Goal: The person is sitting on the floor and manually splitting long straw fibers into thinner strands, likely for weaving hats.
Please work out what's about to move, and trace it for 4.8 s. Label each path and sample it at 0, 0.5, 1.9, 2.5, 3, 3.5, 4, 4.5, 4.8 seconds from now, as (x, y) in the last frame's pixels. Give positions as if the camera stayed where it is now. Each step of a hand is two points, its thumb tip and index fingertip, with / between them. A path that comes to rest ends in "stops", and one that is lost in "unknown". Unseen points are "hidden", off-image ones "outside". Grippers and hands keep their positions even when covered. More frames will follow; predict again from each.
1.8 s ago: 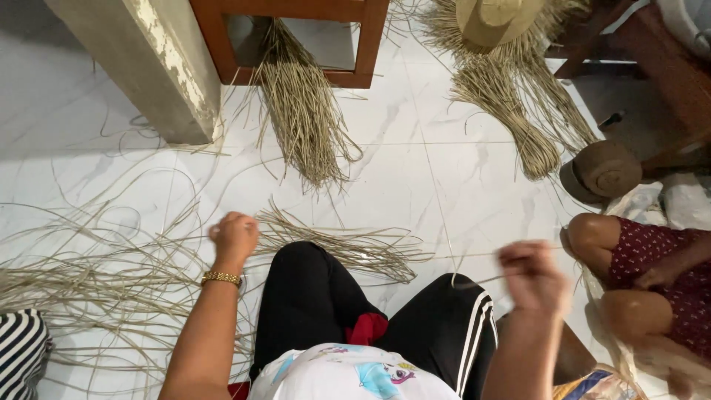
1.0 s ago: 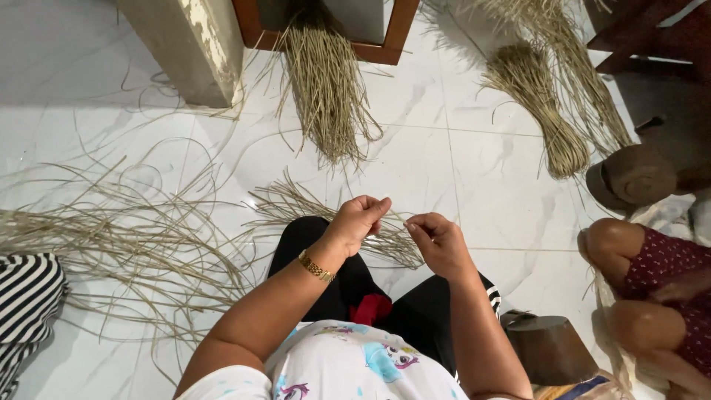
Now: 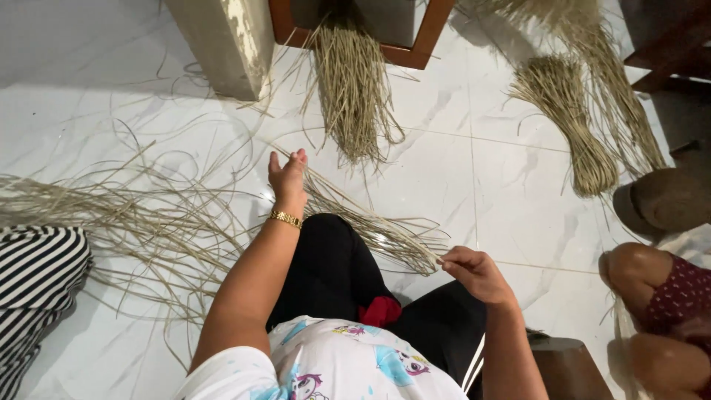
long thin straw strand: hidden hidden hidden hidden (323, 149) (394, 238) (403, 257) (420, 235) (445, 229)
left hand: (292, 153)/(269, 154) (273, 147)/(272, 146) (310, 154)/(308, 150) (317, 153)/(309, 149) (324, 160)/(320, 165) (395, 257)/(398, 254) (397, 256)/(400, 257) (368, 202)/(372, 205) (346, 197)/(347, 202)
right hand: (446, 266)/(437, 265) (451, 269)/(448, 269) (417, 253)/(423, 257) (416, 243)/(422, 253) (417, 238)/(420, 248) (394, 219)/(389, 223) (408, 259)/(410, 260) (479, 275)/(478, 272) (605, 267)/(611, 260)

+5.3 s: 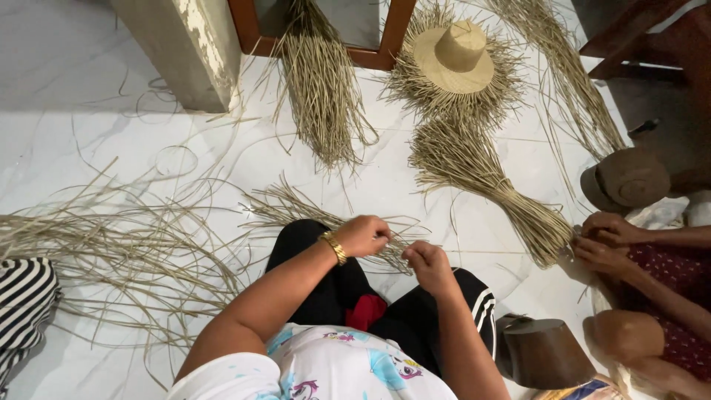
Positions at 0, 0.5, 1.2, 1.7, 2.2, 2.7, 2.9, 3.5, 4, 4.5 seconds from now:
long thin straw strand: (398, 244) (428, 244) (390, 235) (346, 231) (355, 233) (343, 223) (336, 227) hidden hidden hidden
left hand: (384, 243)/(387, 242) (295, 199)/(296, 199) (381, 212)/(390, 216) (271, 170)/(271, 168) (255, 168)/(255, 167) (236, 174)/(238, 170) (229, 185)/(228, 185) (301, 176)/(302, 179) (327, 191)/(326, 193) (323, 181)/(326, 178)
right hand: (406, 251)/(403, 254) (615, 265)/(614, 259) (399, 251)/(394, 251) (434, 285)/(427, 286) (458, 280)/(457, 282) (440, 259)/(437, 259) (419, 257)/(420, 245) (410, 258)/(418, 262) stops

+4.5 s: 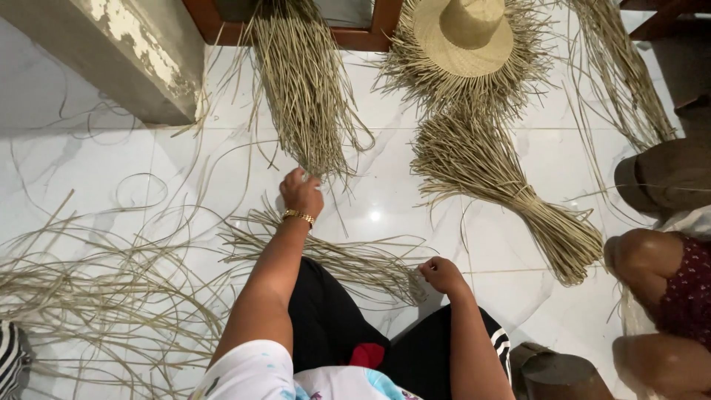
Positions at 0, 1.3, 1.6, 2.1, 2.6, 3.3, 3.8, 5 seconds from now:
long thin straw strand: (310, 174) (393, 275) (390, 308) (411, 314) (440, 287) (472, 276) (408, 256) (370, 245)
left hand: (314, 189)/(318, 185) (392, 282)/(392, 273) (388, 312)/(386, 301) (409, 318)/(407, 316) (413, 256)/(414, 251) (358, 229)/(360, 231) (381, 246)/(384, 245) (289, 191)/(293, 194)
right hand: (420, 267)/(424, 273) (397, 289)/(395, 271) (391, 322)/(390, 311) (416, 322)/(419, 324) (472, 337)/(467, 348) outside (424, 269)/(425, 268) (452, 293)/(449, 297)

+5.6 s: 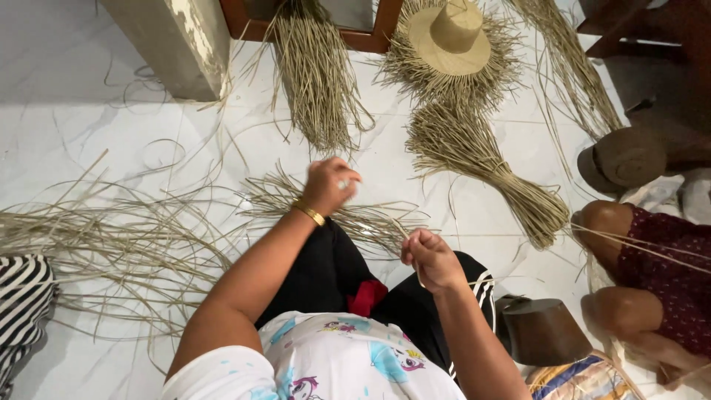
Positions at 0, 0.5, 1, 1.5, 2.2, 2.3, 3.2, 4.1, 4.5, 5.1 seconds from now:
long thin straw strand: (391, 222) (409, 223) (378, 220) (348, 212) (340, 215) (333, 217) hidden hidden hidden hidden
long thin straw strand: hidden hidden hidden hidden hidden hidden (320, 160) (400, 236) (406, 250) (424, 223)
left hand: (355, 183)/(358, 181) (331, 189)/(326, 193) (376, 204)/(386, 208) (262, 159)/(250, 160) (233, 168)/(233, 165) (234, 174)/(230, 171) (322, 168)/(318, 171) (392, 243)/(395, 247) (401, 254)/(400, 253) (395, 221)/(401, 222)
right hand: (410, 236)/(405, 243) (468, 215)/(464, 209) (380, 232)/(376, 230) (439, 266)/(433, 264) (434, 246)/(432, 250) (423, 245)/(422, 243) (407, 248)/(407, 247) (407, 239)/(402, 238) (406, 255)/(410, 262) (446, 234)/(446, 228)

